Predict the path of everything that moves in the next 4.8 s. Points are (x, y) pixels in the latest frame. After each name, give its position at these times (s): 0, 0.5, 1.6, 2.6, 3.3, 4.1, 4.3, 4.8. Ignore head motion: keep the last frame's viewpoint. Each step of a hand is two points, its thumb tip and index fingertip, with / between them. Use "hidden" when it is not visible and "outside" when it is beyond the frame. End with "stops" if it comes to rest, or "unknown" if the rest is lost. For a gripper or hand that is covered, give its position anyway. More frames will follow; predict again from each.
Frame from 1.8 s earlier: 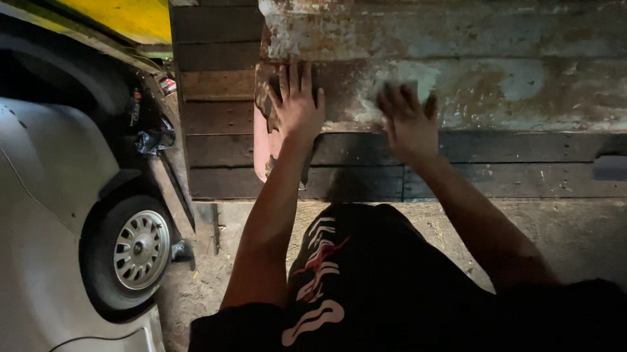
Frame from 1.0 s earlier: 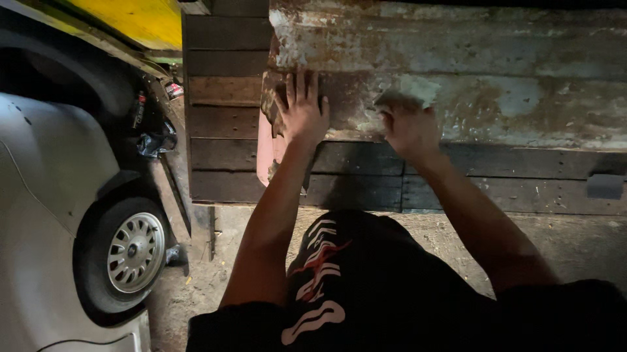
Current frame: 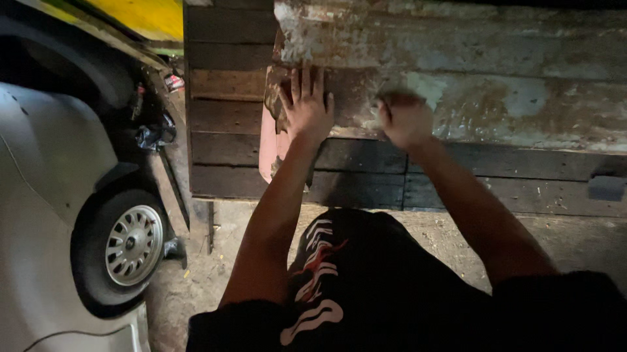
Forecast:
gray-green sandpaper sheet: (397, 99) (391, 95) (386, 104) (386, 102) (387, 95) (379, 101) (381, 104) (386, 95)
right hand: (380, 100)/(387, 100) (378, 104)/(389, 114) (374, 106)/(382, 109) (374, 109)/(382, 110) (367, 101)/(380, 102) (363, 105)/(371, 105) (364, 107)/(378, 117) (376, 102)/(385, 109)

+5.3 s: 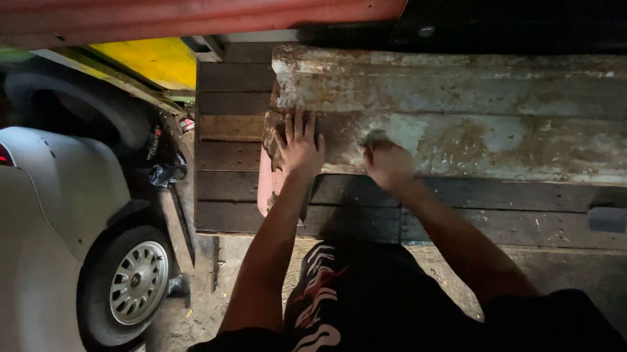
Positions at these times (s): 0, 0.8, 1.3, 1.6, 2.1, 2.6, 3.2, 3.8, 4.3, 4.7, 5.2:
gray-green sandpaper sheet: (377, 141) (387, 103) (394, 103) (368, 136) (362, 144) (362, 137) (368, 137) (393, 125) (390, 130) (489, 115) (441, 122)
right hand: (366, 141)/(373, 143) (373, 115)/(382, 125) (377, 108)/(384, 111) (358, 133)/(368, 134) (351, 146)/(363, 144) (352, 141)/(363, 147) (366, 142)/(373, 143) (377, 136)/(383, 141) (380, 138)/(385, 144) (485, 119)/(487, 117) (434, 129)/(432, 119)

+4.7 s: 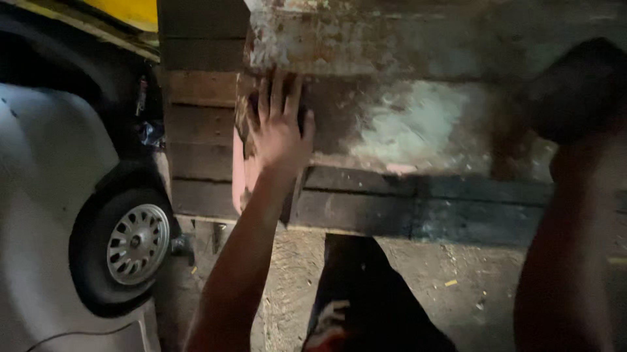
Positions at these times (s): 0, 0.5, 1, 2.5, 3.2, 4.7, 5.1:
gray-green sandpaper sheet: (576, 90) (496, 101) (471, 112) (369, 123) (368, 127) (518, 154) (510, 160)
left hand: (308, 110)/(295, 72) (314, 111)/(304, 75) (309, 110)/(297, 73) (300, 111)/(289, 76) (298, 113)/(288, 78) (392, 203)/(375, 157) (361, 191)/(343, 150)
right hand: (570, 96)/(570, 91) (483, 112)/(482, 94) (443, 128)/(441, 108) (378, 139)/(374, 124) (375, 152)/(367, 139) (502, 167)/(509, 148) (494, 175)/(498, 159)

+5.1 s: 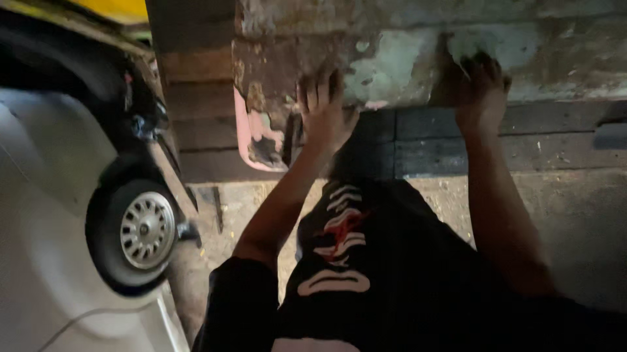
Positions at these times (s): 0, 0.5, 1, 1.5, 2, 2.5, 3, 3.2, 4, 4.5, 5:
gray-green sandpaper sheet: (472, 57) (381, 60) (355, 67) (363, 69) (354, 59) (352, 58) (356, 61) (364, 78) (369, 48) (365, 59) (370, 78)
left hand: (358, 108)/(339, 69) (317, 89)/(284, 55) (303, 84)/(269, 51) stops
right hand: (462, 71)/(464, 59) (383, 91)/(367, 68) (358, 94)/(347, 77) (358, 92)/(346, 74) (353, 95)/(344, 68) (351, 97)/(348, 69) (342, 96)/(345, 67) (345, 102)/(346, 72) (352, 71)/(353, 44) (355, 88)/(350, 59) (357, 102)/(351, 78)

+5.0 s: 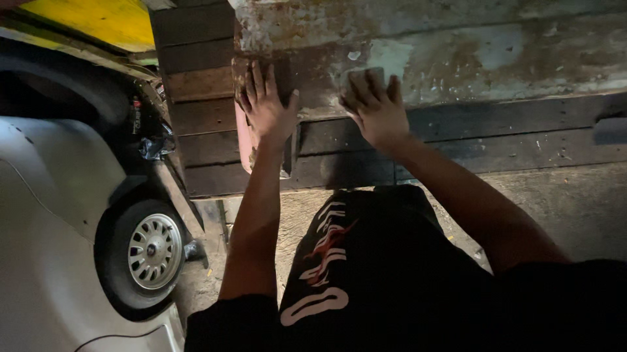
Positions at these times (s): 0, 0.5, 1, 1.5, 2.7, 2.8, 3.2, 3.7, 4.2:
gray-green sandpaper sheet: (362, 88) (482, 51) (588, 54) outside outside outside outside outside outside
left hand: (295, 94)/(267, 64) (297, 94)/(270, 63) (332, 80)/(312, 49) (407, 70)/(403, 32) (580, 55)/(584, 20) (571, 49)/(570, 11) (548, 52)/(545, 21) (549, 51)/(550, 19) (543, 55)/(546, 23)
right hand: (351, 112)/(344, 89) (443, 87)/(458, 54) (545, 75)/(557, 47) outside/(615, 133) outside outside (619, 49)/(624, 30) (615, 47)/(618, 26) (608, 54)/(609, 29)

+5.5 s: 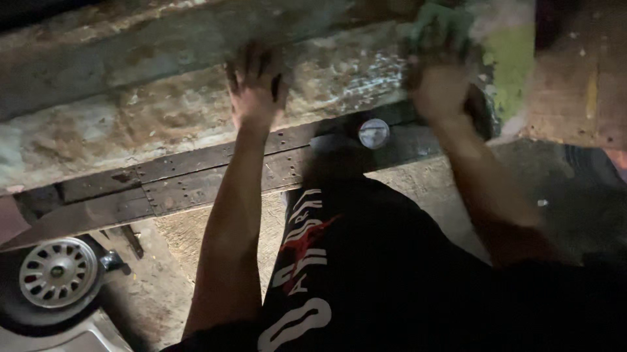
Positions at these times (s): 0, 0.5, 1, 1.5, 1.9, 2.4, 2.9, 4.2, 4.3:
gray-green sandpaper sheet: (441, 27) (456, 37) (442, 36) (441, 35) (370, 72) (375, 76) (379, 57) outside outside
left hand: (282, 83)/(274, 54) (292, 77)/(282, 47) (297, 74)/(277, 37) (298, 71)/(278, 39) (294, 72)/(278, 44) (294, 76)/(282, 49) (293, 73)/(281, 46) stops
right hand: (406, 71)/(416, 42) (421, 74)/(435, 45) (427, 60)/(431, 33) (422, 60)/(427, 33) (369, 96)/(365, 71) (363, 92)/(366, 63) (359, 88)/(358, 58) (450, 1)/(458, 6) (448, 0)/(457, 3)

